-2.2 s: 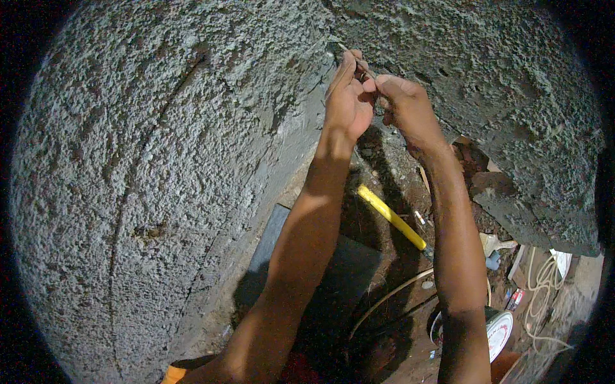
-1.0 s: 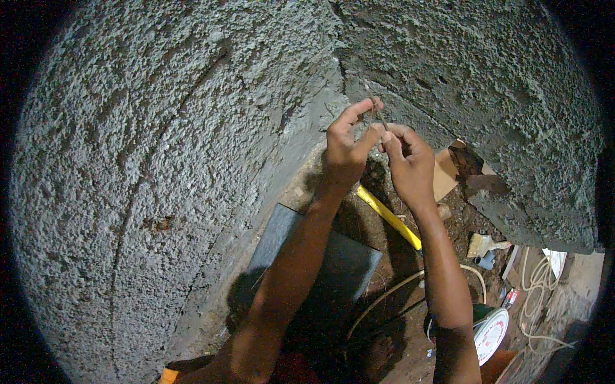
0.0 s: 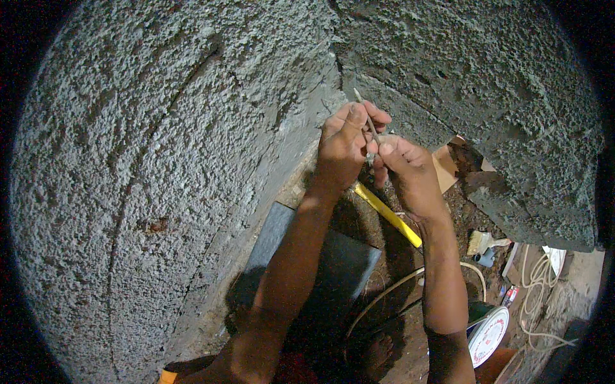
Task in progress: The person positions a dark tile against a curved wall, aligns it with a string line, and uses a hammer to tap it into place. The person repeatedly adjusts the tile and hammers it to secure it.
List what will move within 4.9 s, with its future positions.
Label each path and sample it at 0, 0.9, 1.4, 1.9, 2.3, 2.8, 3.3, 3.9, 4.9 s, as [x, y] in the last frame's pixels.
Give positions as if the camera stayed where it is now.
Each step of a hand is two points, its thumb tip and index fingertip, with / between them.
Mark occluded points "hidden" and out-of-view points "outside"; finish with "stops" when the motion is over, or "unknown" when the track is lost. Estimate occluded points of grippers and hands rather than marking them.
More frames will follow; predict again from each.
metal nail: [367, 116] [368, 105] [367, 109] [372, 109] [379, 121] [378, 109] [362, 65] [354, 50] hidden
left hand: [358, 103]/[380, 116] [364, 107]/[380, 114] [365, 127]/[370, 104] [372, 111]/[384, 114] [370, 112]/[375, 127] [369, 113]/[377, 103] [353, 67]/[360, 61] [342, 48]/[352, 42] [352, 46]/[359, 38]
right hand: [384, 147]/[372, 154] [387, 128]/[376, 136] [395, 136]/[399, 126] [395, 139]/[380, 147] [393, 133]/[394, 128] [394, 109]/[384, 124] [379, 71]/[378, 73] [370, 55]/[373, 59] [363, 44]/[374, 45]

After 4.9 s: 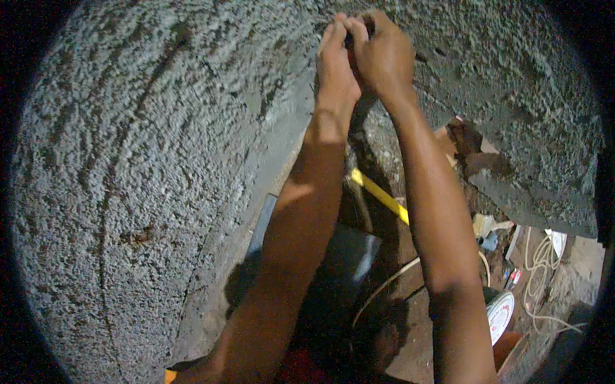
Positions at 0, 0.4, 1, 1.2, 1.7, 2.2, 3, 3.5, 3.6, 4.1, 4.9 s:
yellow-handled hammer: [389, 202] [389, 202] [412, 175] [407, 144] [382, 106] [388, 119] [380, 104] [377, 102] [380, 106] [370, 102] [394, 107]
right hand: [349, 20]/[362, 20] [386, 150]/[397, 136] [414, 181]/[401, 187] [413, 152]/[384, 156] [381, 128]/[348, 128] [389, 133]/[356, 130] [368, 125]/[346, 122] [376, 123]/[346, 119] [379, 124]/[348, 122] [373, 122]/[343, 126] [378, 128]/[348, 126]

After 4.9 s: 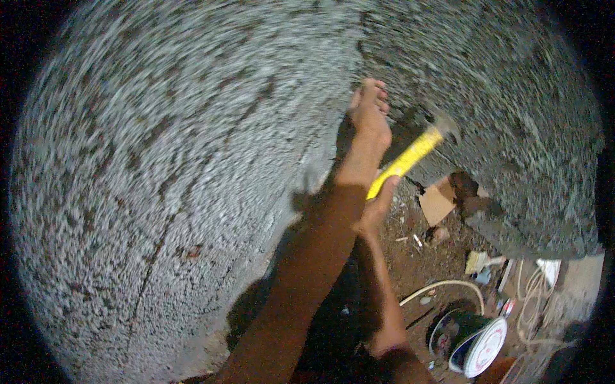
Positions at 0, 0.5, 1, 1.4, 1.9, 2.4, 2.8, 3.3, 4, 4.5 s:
yellow-handled hammer: [406, 161] [377, 157] [384, 165] [388, 168] [381, 158] [391, 220] [417, 254] [427, 257] stops
dark gray square tile: [325, 296] [325, 296] [325, 296] [325, 296] [325, 296] [325, 296] [325, 296] [326, 301] [363, 349] [168, 187]
left hand: [369, 79]/[377, 85] [370, 78]/[379, 84] [371, 77]/[379, 82] [371, 78]/[381, 85] [372, 77]/[379, 82] [373, 94]/[373, 91] [348, 234]/[352, 208] [276, 282]/[263, 261] [275, 319]/[262, 292] [120, 329]/[113, 302]
right hand: [391, 179]/[366, 176] [397, 175]/[369, 160] [398, 171]/[373, 156] [399, 169]/[374, 155] [395, 166]/[370, 154] [393, 215]/[390, 217] [408, 236]/[413, 231] [380, 255]/[385, 256] [412, 228]/[416, 226] [372, 154]/[397, 120]

